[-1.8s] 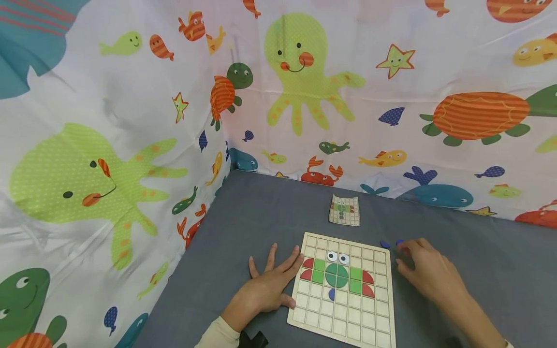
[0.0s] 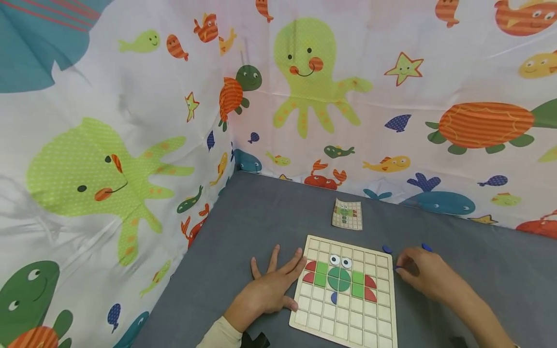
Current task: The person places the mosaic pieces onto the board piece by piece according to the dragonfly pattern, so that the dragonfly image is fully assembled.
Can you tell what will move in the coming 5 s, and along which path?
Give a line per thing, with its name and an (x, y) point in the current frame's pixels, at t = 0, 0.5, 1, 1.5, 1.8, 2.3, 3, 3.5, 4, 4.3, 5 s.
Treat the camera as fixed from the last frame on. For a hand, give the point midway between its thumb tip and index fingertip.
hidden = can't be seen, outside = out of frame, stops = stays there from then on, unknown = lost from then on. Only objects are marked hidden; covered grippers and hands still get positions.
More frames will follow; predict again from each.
blue semicircle mosaic piece: (396, 268) (373, 279) (352, 297) (341, 298) stops
right hand: (397, 268) (369, 278) (351, 294) (342, 299) (341, 298) (341, 299) (341, 298) (342, 303) (342, 301) stops

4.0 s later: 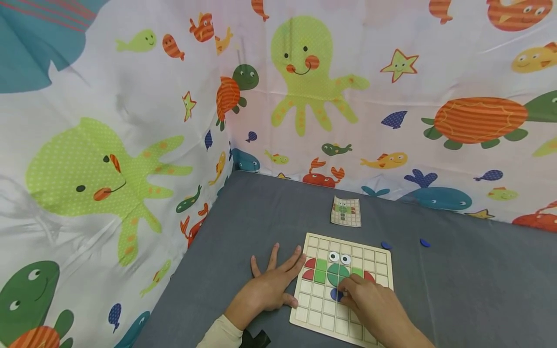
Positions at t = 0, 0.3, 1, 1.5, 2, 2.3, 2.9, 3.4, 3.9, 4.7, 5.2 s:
blue semicircle mosaic piece: (386, 246) (386, 246) (386, 246) (386, 246) (386, 246) (386, 246) (392, 245) (395, 245) (365, 267) (332, 308) (333, 308)
right hand: (341, 297) (335, 297) (338, 296) (372, 264) (389, 246) (387, 246) (392, 246) (397, 247) (367, 270) (335, 306) (335, 307)

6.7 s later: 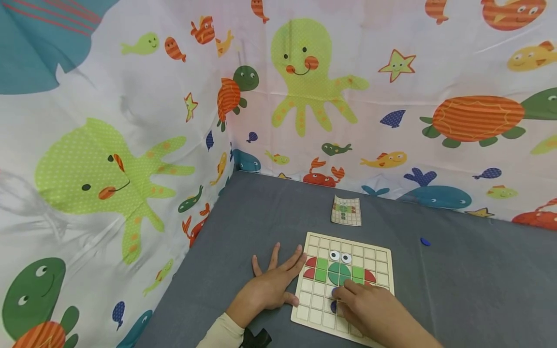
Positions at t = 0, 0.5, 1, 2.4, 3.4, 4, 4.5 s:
blue semicircle mosaic piece: (426, 242) (426, 242) (426, 242) (422, 239) (382, 259) (364, 286) (346, 303)
right hand: (336, 304) (362, 289) (397, 266) (425, 241) (380, 260) (362, 288) (346, 302)

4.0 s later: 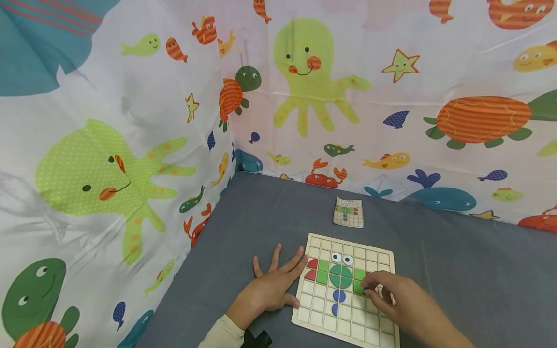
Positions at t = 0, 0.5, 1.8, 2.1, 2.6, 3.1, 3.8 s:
blue semicircle mosaic piece: (366, 289) (348, 306) (340, 311) stops
right hand: (363, 291) (348, 305) (342, 312) (341, 312) (340, 278) (344, 276) (372, 266)

